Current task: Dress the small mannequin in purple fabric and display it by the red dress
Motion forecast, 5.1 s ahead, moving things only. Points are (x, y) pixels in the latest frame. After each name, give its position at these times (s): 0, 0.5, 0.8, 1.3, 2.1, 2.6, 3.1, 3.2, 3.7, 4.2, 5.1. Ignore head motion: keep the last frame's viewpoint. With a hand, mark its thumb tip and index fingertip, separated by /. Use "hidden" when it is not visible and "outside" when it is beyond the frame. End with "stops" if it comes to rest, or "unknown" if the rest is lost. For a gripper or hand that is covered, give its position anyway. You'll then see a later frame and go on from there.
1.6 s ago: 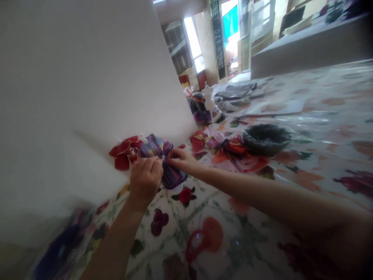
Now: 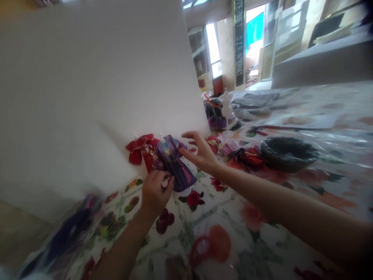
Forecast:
left hand: (170, 177)/(168, 177) (168, 168)/(168, 163) (168, 167)/(168, 163) (167, 165)/(168, 166) (165, 165)/(166, 165) (159, 160)/(153, 148) (161, 154)/(157, 143) (161, 153)/(158, 143) (156, 153)/(153, 151) (158, 154)/(155, 153) (153, 145)/(152, 142)
right hand: (181, 151)/(182, 139) (172, 155)/(170, 136) (169, 160)/(161, 135) (171, 161)/(161, 135) (171, 160)/(165, 132) (172, 152)/(166, 142) (172, 147)/(165, 141) (172, 147)/(165, 141) (169, 147)/(172, 145) (169, 146)/(175, 147) (166, 136)/(173, 141)

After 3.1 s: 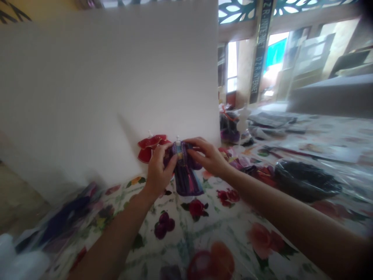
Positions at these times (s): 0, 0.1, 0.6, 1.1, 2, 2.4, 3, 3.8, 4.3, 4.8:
left hand: (177, 155)/(174, 144) (177, 155)/(175, 144) (171, 153)/(169, 151) (173, 155)/(170, 153) (171, 145)/(169, 142) (169, 147)/(171, 145) (175, 153)/(172, 144) (173, 170)/(173, 168) (174, 164)/(172, 163) (176, 163)/(174, 164)
right hand: (189, 151)/(182, 143) (189, 151)/(183, 143) (186, 150)/(189, 149) (187, 149)/(191, 151) (186, 138)/(190, 145) (184, 138)/(188, 145) (188, 146)/(183, 141) (184, 148)/(179, 135) (177, 151)/(173, 142) (177, 151)/(175, 144)

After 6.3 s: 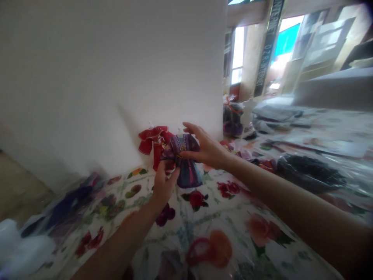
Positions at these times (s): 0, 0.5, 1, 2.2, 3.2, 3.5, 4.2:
left hand: (178, 168)/(175, 164) (178, 167)/(174, 163) (180, 160)/(180, 160) (179, 160)/(180, 160) (180, 172)/(176, 170) (182, 172)/(178, 175) (180, 167)/(180, 159)
right hand: (183, 154)/(183, 125) (183, 153)/(181, 128) (186, 155)/(179, 126) (187, 157)/(181, 126) (200, 170)/(199, 168) (199, 164)/(199, 160) (194, 160)/(187, 156)

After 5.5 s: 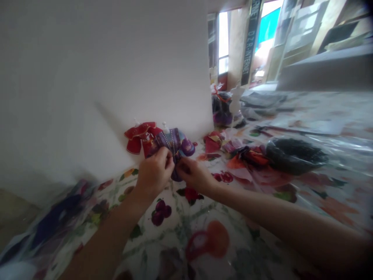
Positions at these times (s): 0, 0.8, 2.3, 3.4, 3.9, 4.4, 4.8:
left hand: (169, 159)/(169, 158) (170, 159)/(170, 159) (166, 165)/(164, 162) (170, 141)/(163, 133) (172, 142)/(164, 135) (166, 144)/(156, 131) (170, 167)/(167, 166)
right hand: (179, 170)/(178, 171) (177, 172)/(178, 173) (188, 163)/(190, 168) (186, 163)/(187, 165) (180, 155)/(181, 156) (181, 152)/(182, 154) (180, 151)/(180, 153)

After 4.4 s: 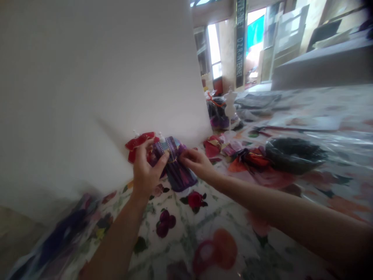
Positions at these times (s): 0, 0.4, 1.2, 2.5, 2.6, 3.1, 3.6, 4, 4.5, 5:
left hand: (164, 153)/(154, 141) (170, 176)/(167, 174) (167, 167)/(165, 171) (165, 165)/(164, 159) (168, 164)/(166, 157) (170, 163)/(167, 157) (170, 163)/(166, 155) (172, 167)/(164, 156) (154, 163)/(148, 151) (157, 145)/(154, 144)
right hand: (180, 159)/(182, 162) (179, 159)/(179, 160) (176, 160)/(180, 162) (176, 159)/(174, 155) (175, 160)/(174, 156) (179, 148)/(179, 146) (176, 149)/(178, 146) (178, 142)/(182, 140) (171, 139)/(166, 133) (170, 139)/(165, 140)

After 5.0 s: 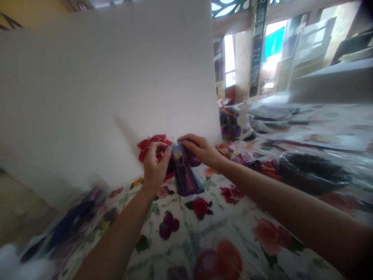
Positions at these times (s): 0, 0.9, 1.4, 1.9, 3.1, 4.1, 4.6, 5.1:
left hand: (171, 147)/(167, 146) (174, 162)/(173, 162) (173, 160)/(172, 162) (173, 165)/(171, 166) (174, 158)/(162, 142) (166, 170)/(160, 160) (173, 172)/(171, 170) (177, 171)/(172, 166)
right hand: (183, 143)/(178, 143) (178, 154)/(174, 140) (176, 156)/(174, 143) (180, 153)/(176, 140) (178, 154)/(174, 143) (194, 145)/(191, 145) (192, 164)/(190, 162) (185, 161)/(187, 158)

